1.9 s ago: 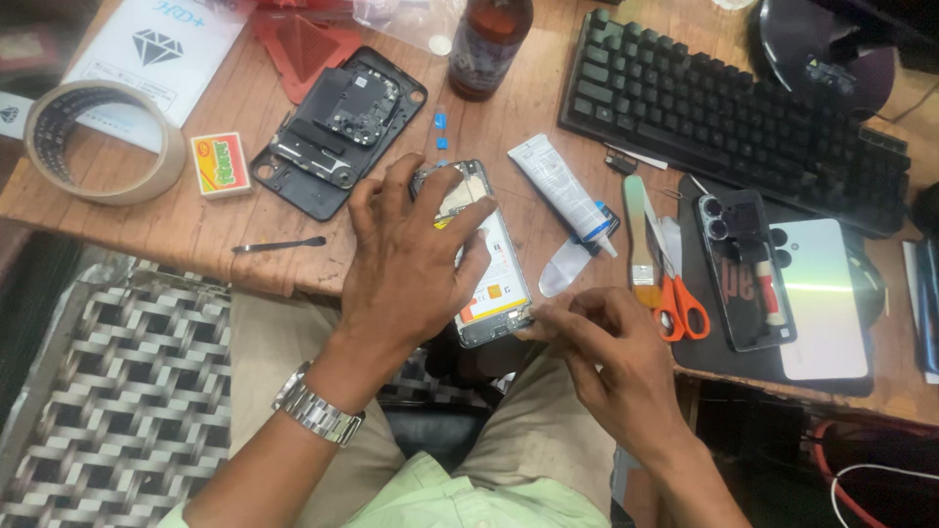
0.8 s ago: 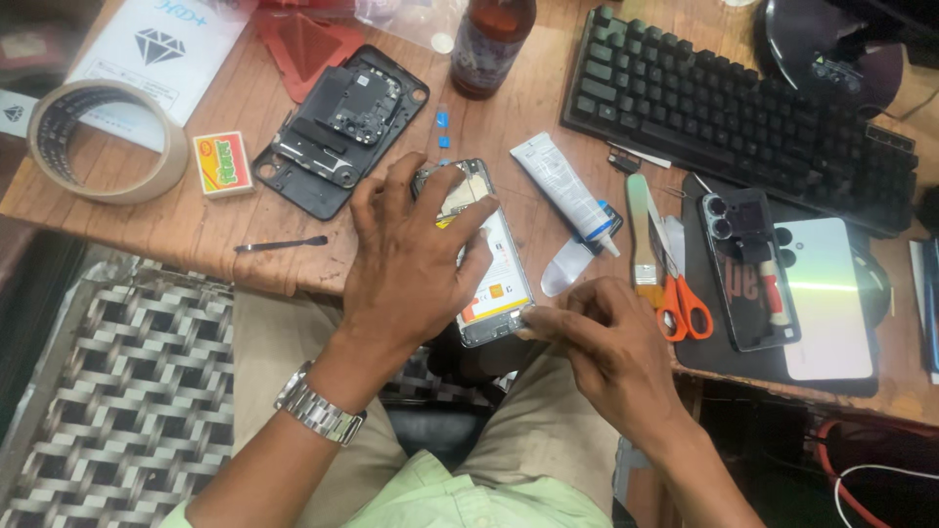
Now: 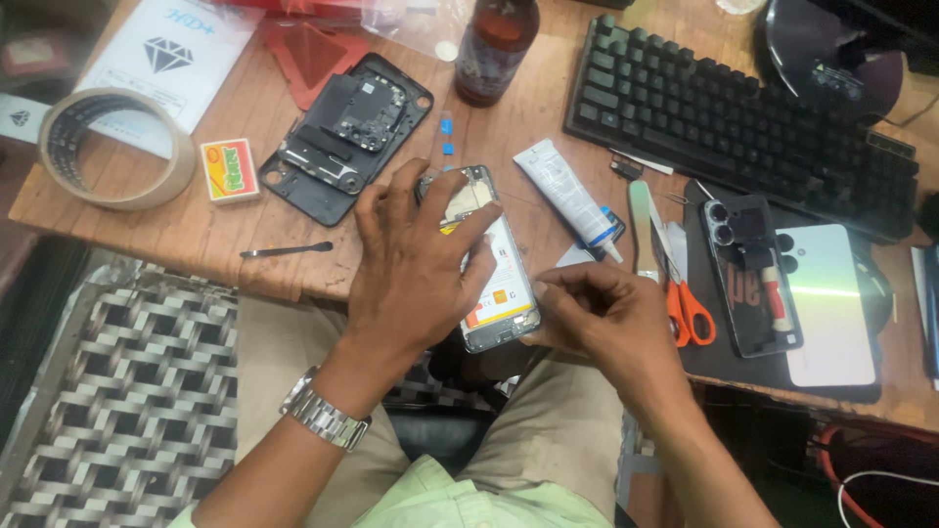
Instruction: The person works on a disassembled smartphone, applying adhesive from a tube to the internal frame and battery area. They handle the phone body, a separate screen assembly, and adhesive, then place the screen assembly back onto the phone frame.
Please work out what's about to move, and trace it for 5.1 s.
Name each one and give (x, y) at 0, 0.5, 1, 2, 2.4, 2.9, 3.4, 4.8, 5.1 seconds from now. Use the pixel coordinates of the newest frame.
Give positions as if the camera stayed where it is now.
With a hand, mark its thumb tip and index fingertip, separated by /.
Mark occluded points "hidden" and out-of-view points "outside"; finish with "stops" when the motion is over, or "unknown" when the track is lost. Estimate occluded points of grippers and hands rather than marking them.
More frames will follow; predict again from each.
left hand: (484, 246)/(492, 212) (485, 246)/(493, 210) (485, 245)/(493, 210) (481, 242)/(486, 190) (415, 223)/(421, 173) (461, 335)/(447, 332) (462, 326)/(442, 328) (472, 353)/(439, 271) (446, 321)/(441, 255)
right hand: (544, 292)/(536, 290) (540, 288)/(534, 287) (521, 231)/(524, 227) (651, 310)/(670, 287) (718, 313)/(785, 277) (714, 314)/(768, 285) (722, 303)/(804, 263) (533, 352)/(526, 315) (530, 343)/(529, 311)

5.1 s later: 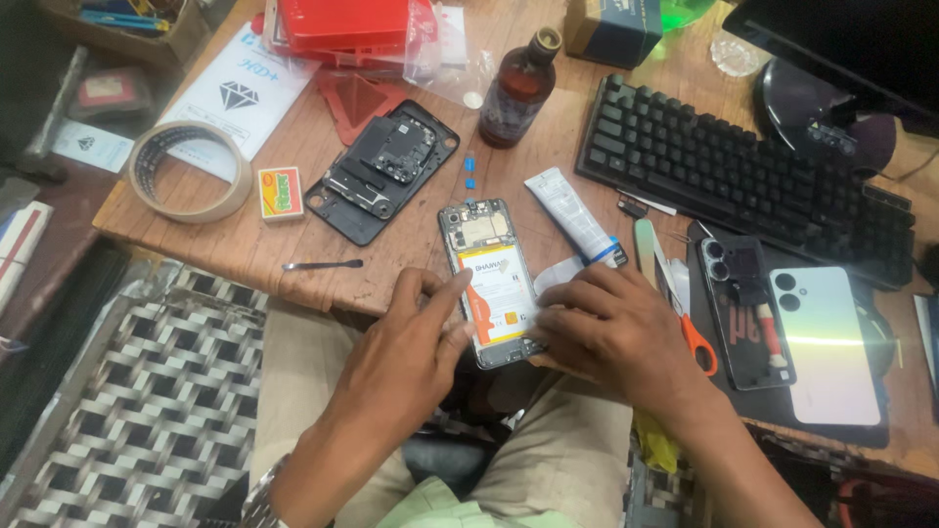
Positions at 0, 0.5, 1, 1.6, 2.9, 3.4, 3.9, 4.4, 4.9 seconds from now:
white and orange phone battery: (496, 295) (494, 294) (495, 294) (499, 288) (518, 253) (516, 252) (515, 261) (513, 274) (514, 278)
blue and white T-7000 glue tube: (572, 216) (572, 216) (572, 216) (572, 216) (572, 216) (572, 216) (572, 216) (580, 212) (532, 213)
small white glue cap: (612, 264) (612, 264) (612, 264) (612, 264) (612, 264) (612, 264) (612, 264) (620, 263) (593, 248)
left hand: (466, 332)/(463, 274) (454, 314)/(461, 278) (452, 310)/(462, 279) (472, 338)/(466, 267) (478, 267)/(485, 239) (477, 268)/(484, 241) (473, 271)/(484, 249) (473, 282)/(482, 257) (476, 288)/(476, 265)
right hand: (543, 356)/(542, 326) (515, 348)/(515, 332) (504, 351)/(512, 340) (512, 334)/(519, 329) (550, 260)/(545, 227) (638, 245)/(647, 216) (583, 273)/(618, 234) (615, 258)/(628, 256) (596, 230)/(589, 240)

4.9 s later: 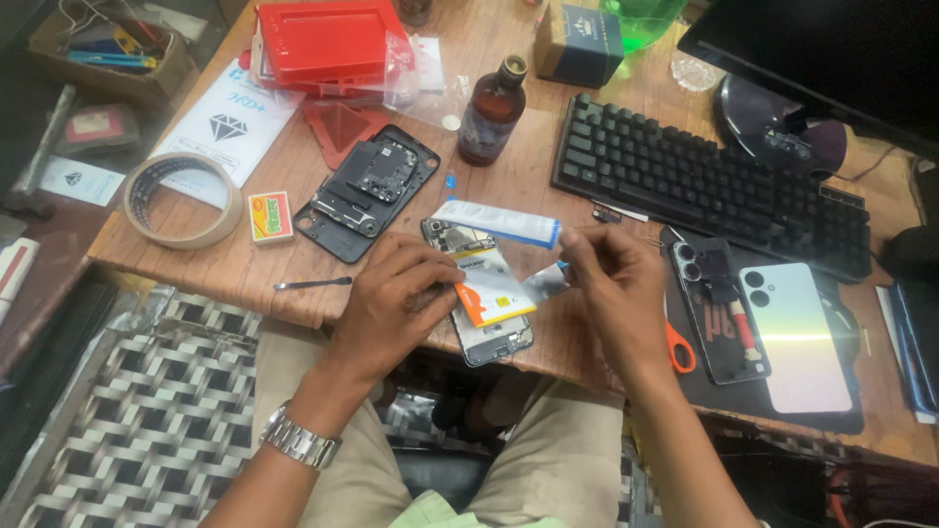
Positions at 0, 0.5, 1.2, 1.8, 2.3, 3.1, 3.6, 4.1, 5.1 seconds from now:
white and orange phone battery: (491, 286) (489, 297) (488, 298) (486, 298) (485, 297) (482, 295) (487, 296) (485, 291) (490, 255)
blue and white T-7000 glue tube: (502, 223) (465, 245) (468, 247) (470, 249) (470, 249) (474, 245) (482, 244) (549, 213) (573, 344)
small white glue cap: (564, 253) (536, 240) (530, 240) (528, 241) (527, 241) (566, 216) hidden hidden (560, 228)
left hand: (455, 297)/(454, 276) (455, 301)/(451, 283) (451, 293)/(452, 273) (437, 295)/(452, 275) (441, 293)/(451, 274) (439, 294)/(451, 276) (448, 292)/(454, 276) (451, 292)/(453, 275) (454, 275)/(460, 241)
right hand: (566, 237)/(560, 247) (539, 221)/(533, 258) (530, 223)/(525, 267) (526, 238)/(526, 253) (531, 233)/(526, 240) (567, 222)/(566, 212) (514, 273)/(513, 219) (574, 233)/(581, 200) (571, 319)/(576, 312)

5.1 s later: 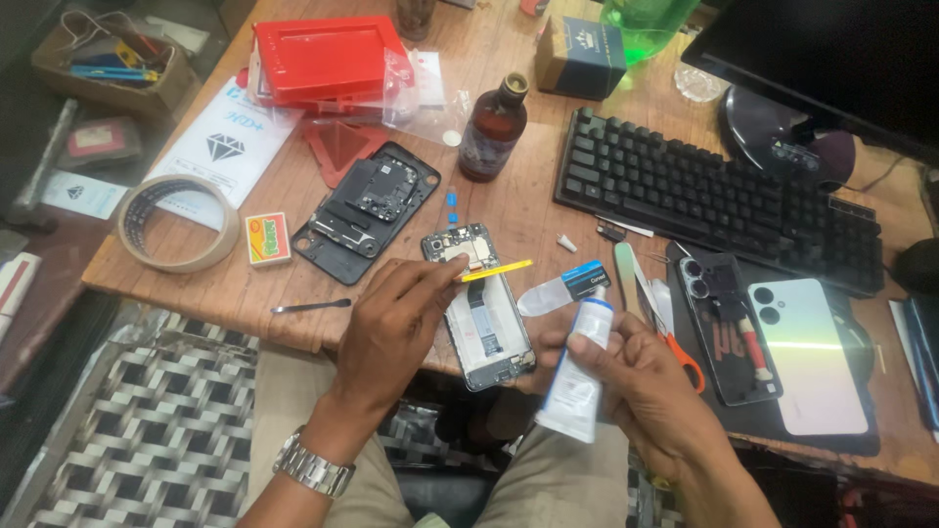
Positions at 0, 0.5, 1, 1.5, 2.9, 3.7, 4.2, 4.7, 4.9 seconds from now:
blue and white T-7000 glue tube: (578, 368) (572, 317) (572, 307) (559, 296) (553, 293) (557, 294) (554, 293) (554, 305) (518, 309)
left hand: (456, 292)/(462, 257) (450, 291)/(456, 248) (446, 290)/(457, 242) stops
right hand: (576, 336)/(581, 327) (564, 338)/(564, 304) (567, 325)/(571, 291) (565, 312)/(571, 279) (561, 308)/(562, 277) (563, 307)/(568, 279) (560, 304)/(561, 276) (556, 320)/(562, 287) (527, 324)/(532, 293)

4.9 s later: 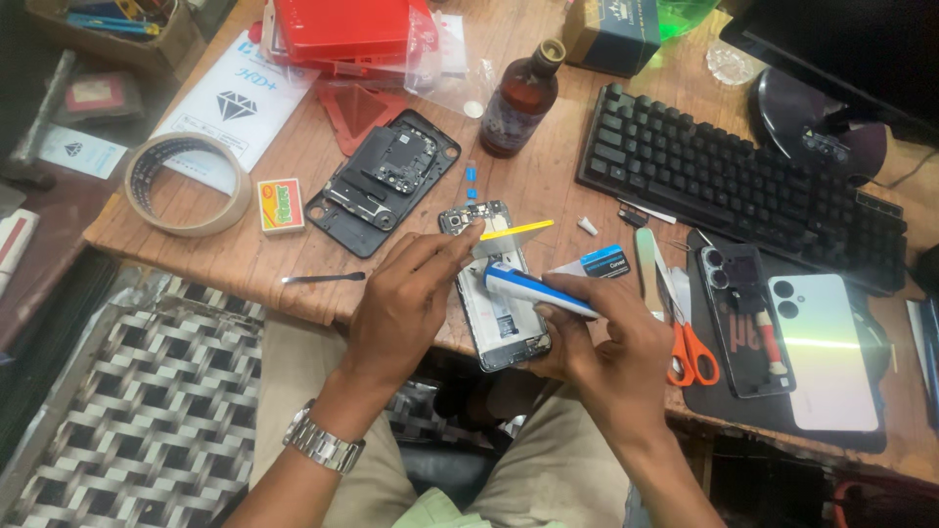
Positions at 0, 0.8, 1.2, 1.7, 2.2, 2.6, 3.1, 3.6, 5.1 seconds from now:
blue and white T-7000 glue tube: (540, 292) (539, 291) (560, 350) (565, 358) (565, 360) (618, 340) (613, 345) (609, 345) (597, 312)
right hand: (549, 308)/(555, 276) (551, 306)/(552, 275) (582, 367)/(578, 333) (585, 377)/(580, 346) (595, 384)/(579, 348) (623, 365)/(627, 330) (628, 363)/(627, 331) (627, 362)/(622, 331) (604, 326)/(608, 297)

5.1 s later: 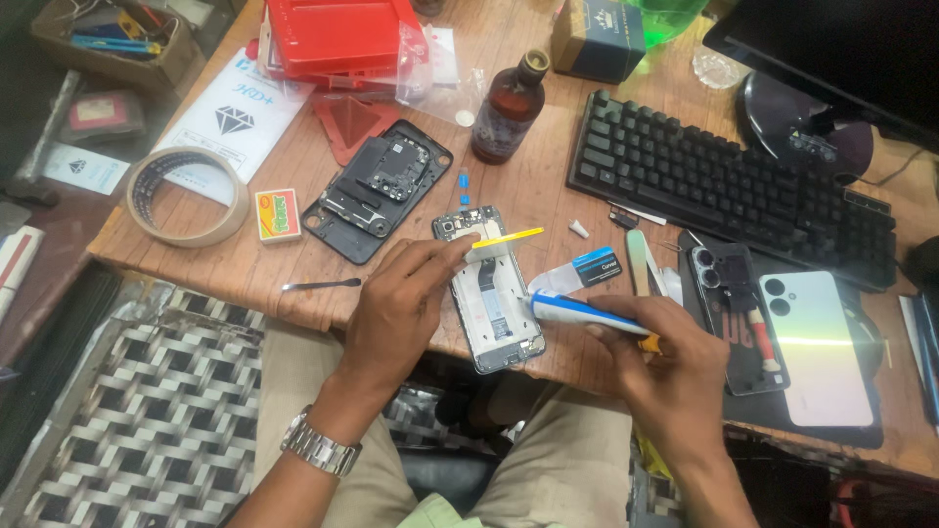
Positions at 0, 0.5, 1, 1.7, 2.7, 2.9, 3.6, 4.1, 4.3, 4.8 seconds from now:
white and orange phone battery: (505, 242) (510, 262) (506, 286) (496, 293) (497, 302) (495, 301) (494, 300) (497, 298) (495, 301) (487, 274)
blue and white T-7000 glue tube: (590, 312) (711, 307) (668, 339) (555, 348) (547, 369) (547, 371) (562, 373) (571, 369) (572, 365) (600, 328)
left hand: (452, 275)/(472, 235) (451, 284)/(476, 256) (451, 297)/(473, 271) (445, 303)/(472, 278) (441, 302)/(465, 278) (439, 300)/(466, 278) (427, 304)/(466, 278) (427, 304)/(466, 277) (428, 305)/(466, 279) (616, 373)/(594, 298)
right hand: (596, 326)/(600, 297) (736, 328)/(715, 316) (659, 353)/(672, 308) (530, 355)/(527, 299) (531, 363)/(525, 332) (536, 361)/(524, 334) (532, 370)/(526, 332) (547, 363)/(551, 308) (548, 367)/(554, 307) (556, 318)/(582, 300)

